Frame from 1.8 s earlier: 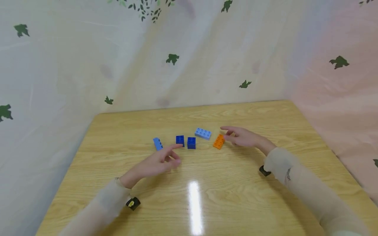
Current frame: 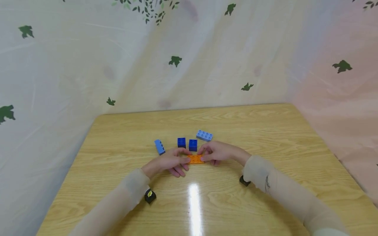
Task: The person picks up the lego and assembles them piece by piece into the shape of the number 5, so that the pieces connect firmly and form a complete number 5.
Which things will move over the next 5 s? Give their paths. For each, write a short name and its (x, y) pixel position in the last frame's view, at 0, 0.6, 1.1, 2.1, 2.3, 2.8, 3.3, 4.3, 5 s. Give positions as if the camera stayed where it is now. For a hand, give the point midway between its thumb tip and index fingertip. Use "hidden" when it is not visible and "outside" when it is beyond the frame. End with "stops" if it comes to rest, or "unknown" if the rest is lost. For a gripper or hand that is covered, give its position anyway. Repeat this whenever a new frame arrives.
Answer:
dark blue square lego brick: (193, 145) (193, 145) (193, 145) (193, 145) (193, 145) (195, 146) (198, 149) (199, 155) (200, 156)
right hand: (200, 158) (201, 158) (199, 147) (194, 142) (193, 143) (195, 143) (197, 146) (198, 153) (199, 155)

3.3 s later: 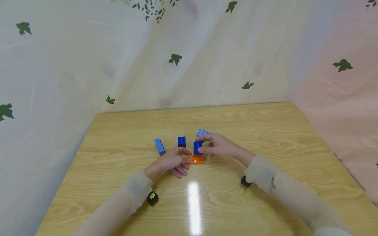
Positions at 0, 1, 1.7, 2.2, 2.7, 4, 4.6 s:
dark blue square lego brick: (198, 148) (199, 154) (200, 155) stops
left hand: (191, 158) (191, 157) (191, 157) (191, 157) (192, 158) (161, 136) (161, 141)
right hand: (197, 145) (198, 152) (199, 154) stops

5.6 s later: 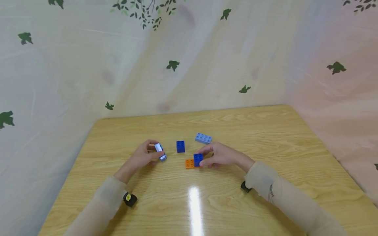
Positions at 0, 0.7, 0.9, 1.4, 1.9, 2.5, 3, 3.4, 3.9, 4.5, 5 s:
medium blue long lego brick: (160, 151) (175, 151) (181, 151) (193, 154) stops
left hand: (162, 147) (176, 151) (182, 151) (194, 154) (195, 156) (197, 157) (196, 157) (196, 157) (196, 157) (190, 153) (180, 144)

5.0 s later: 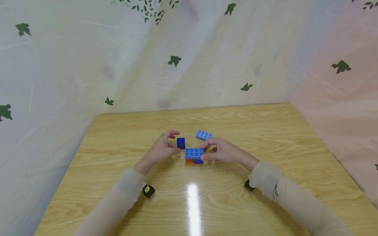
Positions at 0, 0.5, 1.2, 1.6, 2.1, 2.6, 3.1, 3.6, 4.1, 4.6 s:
dark blue square lego brick: (181, 143) (181, 143) (182, 141) (188, 141) (188, 148) (190, 149) (192, 149) stops
left hand: (181, 141) (184, 142) (185, 141) (190, 141) (191, 148) (192, 149) (194, 151) (196, 153) stops

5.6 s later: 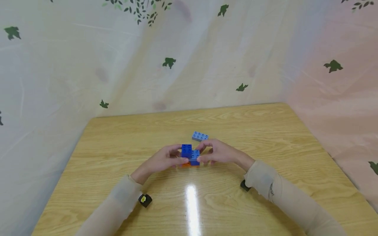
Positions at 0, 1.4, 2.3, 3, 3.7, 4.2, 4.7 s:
right hand: (197, 155) (198, 156) (197, 156) (199, 149) (205, 136) (204, 140) (204, 139)

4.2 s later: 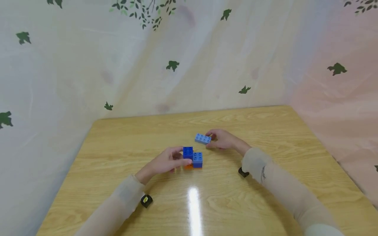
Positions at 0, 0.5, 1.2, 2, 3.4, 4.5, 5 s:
light blue long lego brick: (203, 139) (203, 139) (203, 140) (197, 141) (192, 148) stops
right hand: (206, 141) (207, 141) (207, 140) (202, 142) (196, 149) stops

